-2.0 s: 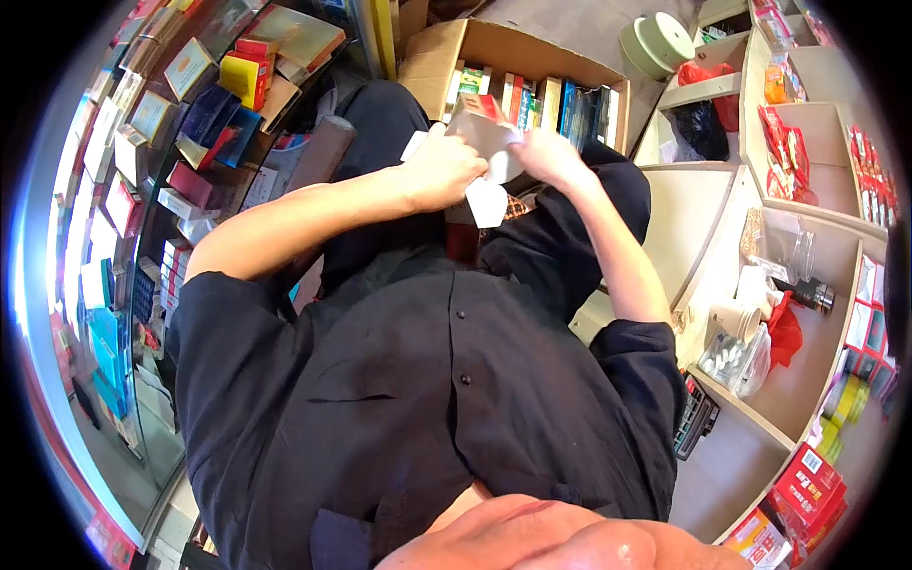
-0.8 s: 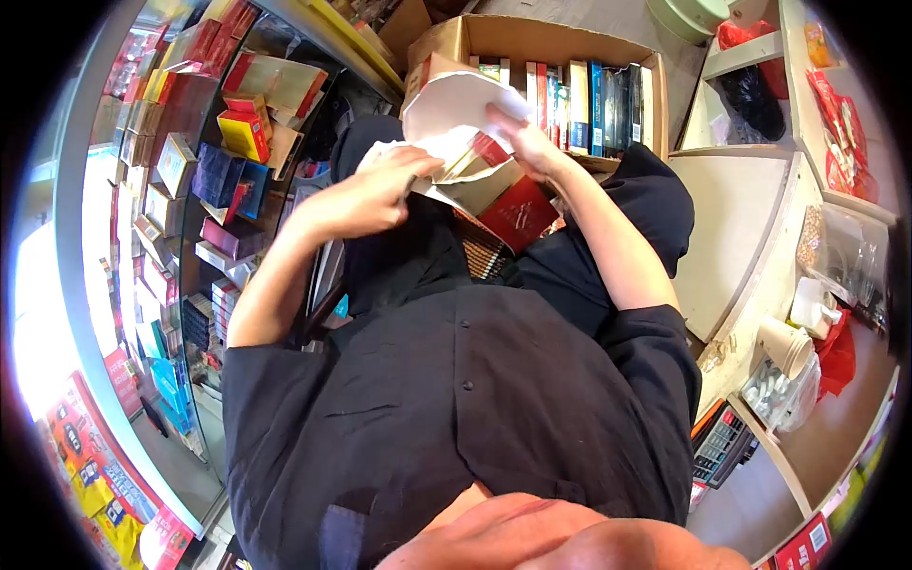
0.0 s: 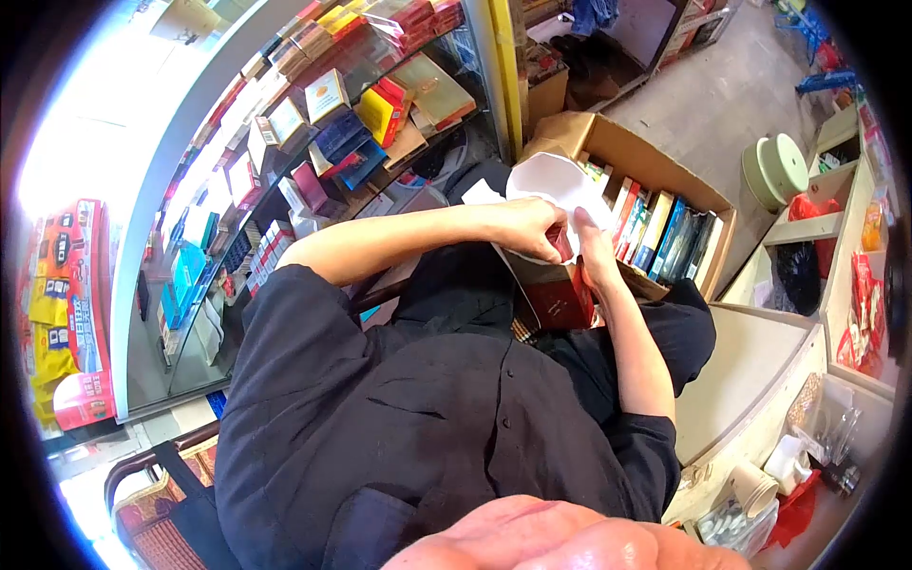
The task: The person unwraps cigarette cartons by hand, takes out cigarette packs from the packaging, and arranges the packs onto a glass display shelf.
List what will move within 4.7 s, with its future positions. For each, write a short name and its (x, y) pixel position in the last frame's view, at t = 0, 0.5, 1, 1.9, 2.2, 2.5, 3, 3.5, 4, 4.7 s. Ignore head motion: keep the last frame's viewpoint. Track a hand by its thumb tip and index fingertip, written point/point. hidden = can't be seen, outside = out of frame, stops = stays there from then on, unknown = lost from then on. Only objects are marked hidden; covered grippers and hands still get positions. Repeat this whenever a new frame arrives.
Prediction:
red and gold cigarette carton with white lining: (553, 242) (518, 275) (518, 256) (518, 254) (527, 247) (538, 233) (541, 217) (553, 220) (553, 217) (560, 237)
pair of red and gold cigarette packs: (560, 239) (543, 208) (359, 50) (376, 49) stops
left hand: (553, 262)/(556, 233) (522, 230)/(536, 176) (355, 73)/(345, 38) (375, 77)/(365, 42) (376, 79)/(365, 42) (483, 173)/(486, 140) (569, 280)/(552, 257) (487, 283)/(498, 285) (476, 286)/(489, 286) (520, 260)/(520, 238)
right hand: (579, 210)/(572, 197) (544, 228)/(537, 217) (542, 235)/(537, 225) (545, 233)/(538, 226) (557, 227)/(549, 218) (576, 216)/(567, 206) (565, 229)/(558, 219) (588, 214)/(585, 202) (537, 238)/(532, 221) (571, 224)/(560, 214)

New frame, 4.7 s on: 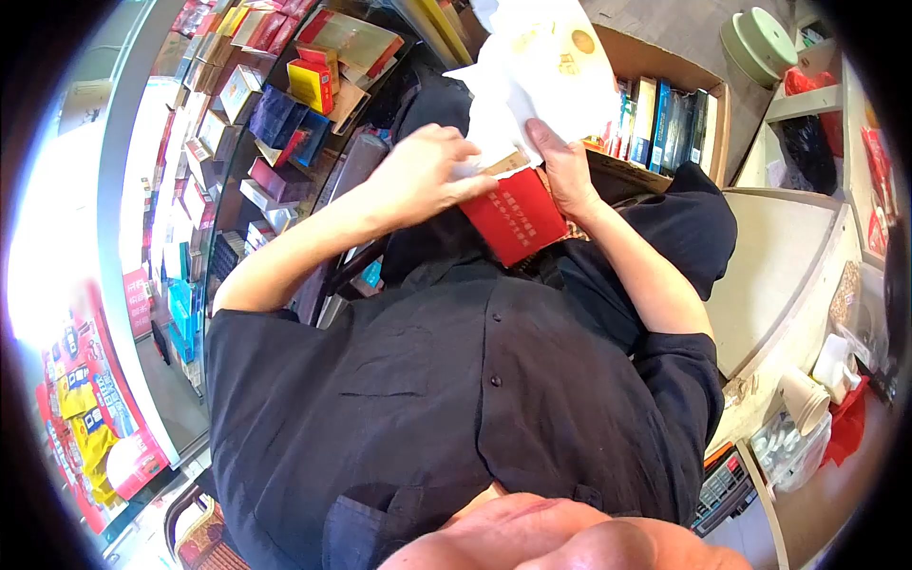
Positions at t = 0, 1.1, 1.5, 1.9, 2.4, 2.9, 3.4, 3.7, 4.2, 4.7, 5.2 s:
red and gold cigarette carton with white lining: (520, 142) (480, 157) (492, 156) (494, 151) (493, 147) (491, 149) (494, 150) (493, 150) (492, 147) (504, 147) (537, 109)
pair of red and gold cigarette packs: (502, 164) (443, 216) (199, 75) outside outside outside outside outside (219, 15) (245, 24) (245, 24)
left hand: (478, 179)/(473, 157) (445, 207)/(433, 201) (195, 63)/(238, 48) (197, 3)/outside outside outside outside outside (200, 20)/(208, 29) (226, 26)/(234, 37) (275, 30)/(229, 1)
right hand: (530, 125)/(517, 118) (499, 169)/(496, 151) (512, 155)/(505, 146) (510, 156)/(501, 148) (507, 153)/(498, 141) (505, 153)/(498, 141) (506, 155)/(499, 143) (505, 155)/(498, 142) (506, 154)/(502, 140) (521, 142)/(510, 135) (561, 111)/(548, 96)

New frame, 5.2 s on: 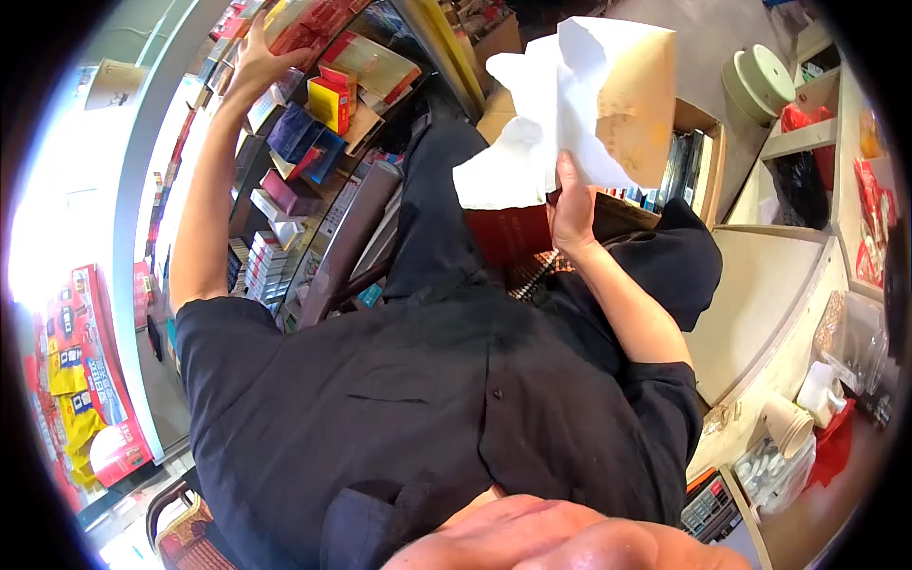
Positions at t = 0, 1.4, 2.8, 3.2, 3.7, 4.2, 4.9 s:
red and gold cigarette carton with white lining: (542, 150) (563, 133) (553, 142) (523, 137) (553, 157) (567, 157) (570, 158)
pair of red and gold cigarette packs: hidden hidden (505, 182) (478, 196) (519, 203) (517, 187) (525, 181)
left hand: (305, 47)/(264, 10) (501, 186)/(511, 172) (495, 233)/(487, 221) (469, 245)/(471, 237) (489, 205)/(470, 194) (508, 178)/(504, 167) (525, 199)/(524, 155)
right hand: (564, 153)/(552, 137) (526, 160)/(524, 151) (591, 122)/(576, 115) (512, 151)/(501, 147) (557, 146)/(544, 145) (565, 153)/(553, 134) (537, 147)/(531, 142)

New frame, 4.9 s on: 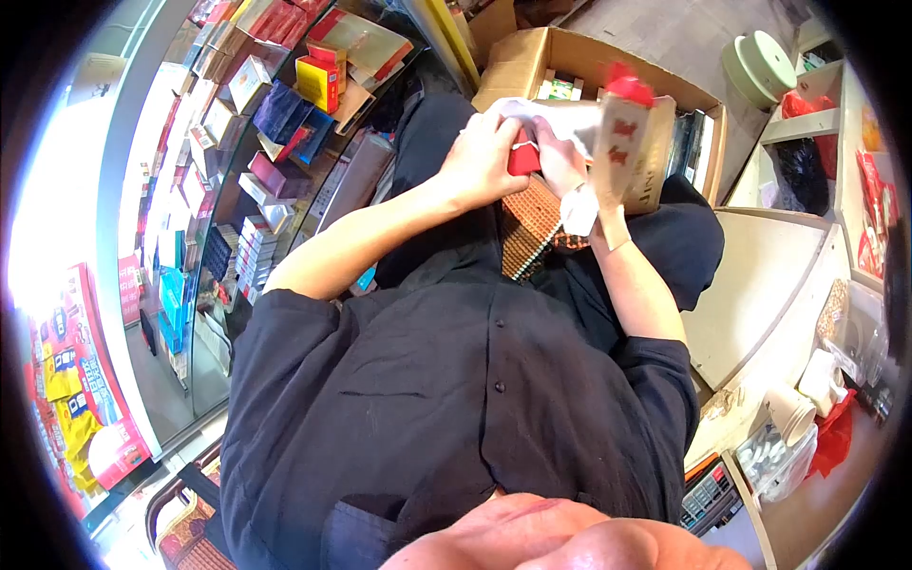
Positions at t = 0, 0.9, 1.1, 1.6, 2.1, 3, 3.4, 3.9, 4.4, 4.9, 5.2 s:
red and gold cigarette carton with white lining: (570, 131) (551, 136) (552, 130) (593, 101) (539, 114) (553, 113) (558, 111) (553, 114) (547, 115) (537, 123) (537, 122)
pair of red and gold cigarette packs: (523, 155) (510, 180) (489, 177) (482, 128) (300, 16) outside outside outside outside outside outside
left hand: (523, 174)/(522, 128) (487, 199)/(507, 159) (473, 188)/(492, 141) (464, 161)/(462, 89) (262, 27)/(256, 1) outside outside outside outside (265, 19)/outside (298, 3)/outside
right hand: (535, 121)/(529, 115) (523, 134)/(513, 127) (516, 134)/(503, 129) (532, 119)/(528, 119) (552, 121)/(548, 116) (548, 119)/(537, 119) (551, 118)/(539, 120) (547, 120)/(532, 122) (543, 122)/(528, 121) (529, 130)/(517, 128) (531, 131)/(519, 126)

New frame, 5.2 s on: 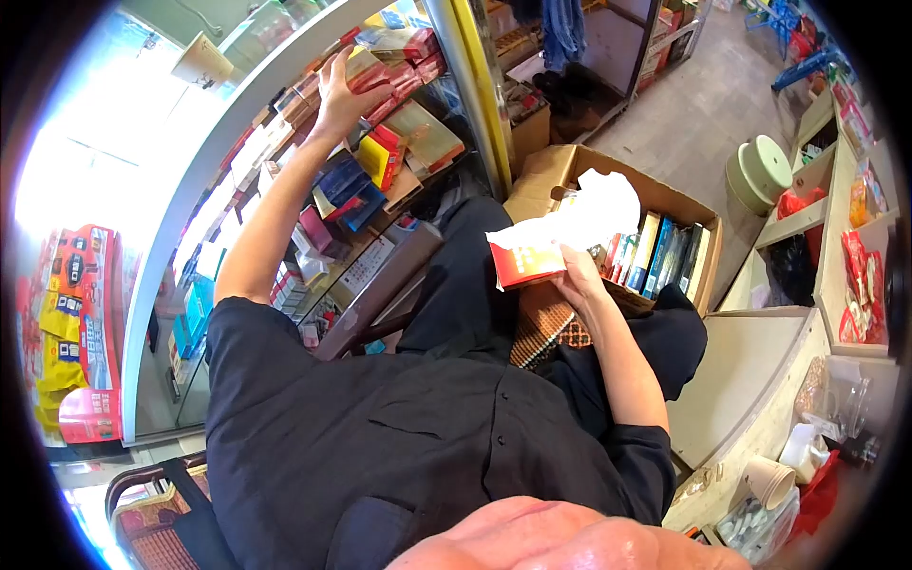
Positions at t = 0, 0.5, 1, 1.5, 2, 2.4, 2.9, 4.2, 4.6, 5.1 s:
red and gold cigarette carton with white lining: (559, 234) (557, 234) (546, 230) (572, 218) (591, 198) (620, 220) (609, 206) (503, 102) hidden hidden
left hand: (391, 88)/(351, 46) (393, 79)/(353, 44) (417, 46)/(376, 11) (412, 56)/(393, 12) (553, 160)/(600, 116) (602, 244)/(620, 173) (631, 183)/(644, 151) (525, 119)/(519, 112) (571, 121)/(565, 109) (555, 243)/(574, 226)
right hand: (553, 241)/(543, 236) (551, 243)/(543, 237) (536, 255)/(531, 252) (568, 246)/(571, 243) (615, 228)/(613, 220) (650, 214)/(652, 193) (655, 209)/(670, 189) (628, 250)/(628, 227) (595, 278)/(599, 261) (573, 274)/(576, 259)

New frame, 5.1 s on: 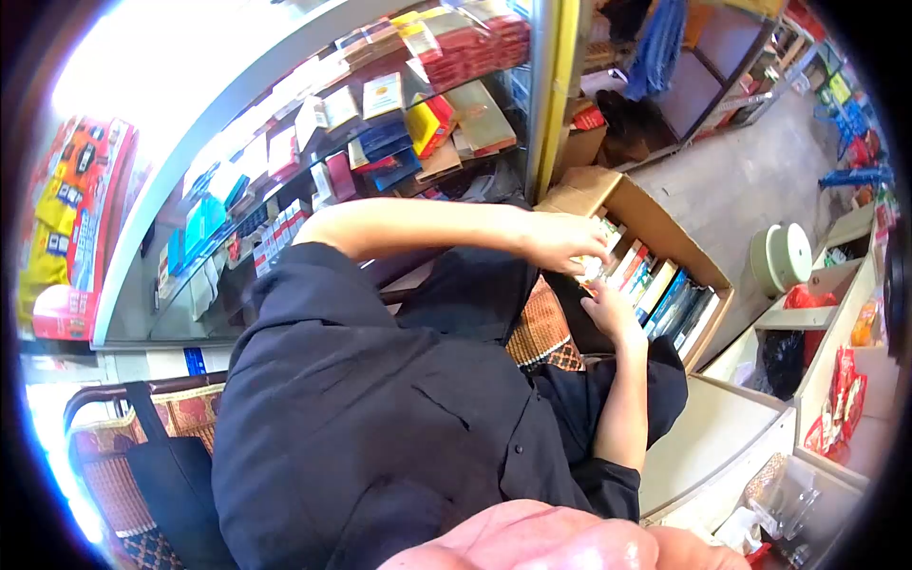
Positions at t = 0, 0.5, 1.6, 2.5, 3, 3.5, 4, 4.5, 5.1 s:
white and gold cigarette pack: (382, 94) (382, 94) (411, 74) (400, 79) (403, 68) (397, 72) (397, 72) hidden hidden
left hand: (583, 271)/(605, 260) (371, 116)/(371, 73) (435, 91)/(398, 28) (316, 125)/(310, 78) (412, 86)/(391, 31) (344, 132)/(341, 71) (395, 134)/(393, 73) (520, 303)/(555, 279) (517, 288)/(547, 269)
right hand: (586, 302)/(593, 287) (577, 308)/(587, 294) (576, 310)/(584, 297) (571, 315)/(581, 301) (575, 312)/(583, 299) (568, 312)/(576, 299) (642, 296)/(650, 289) (632, 265)/(632, 271) (594, 238)/(605, 239)

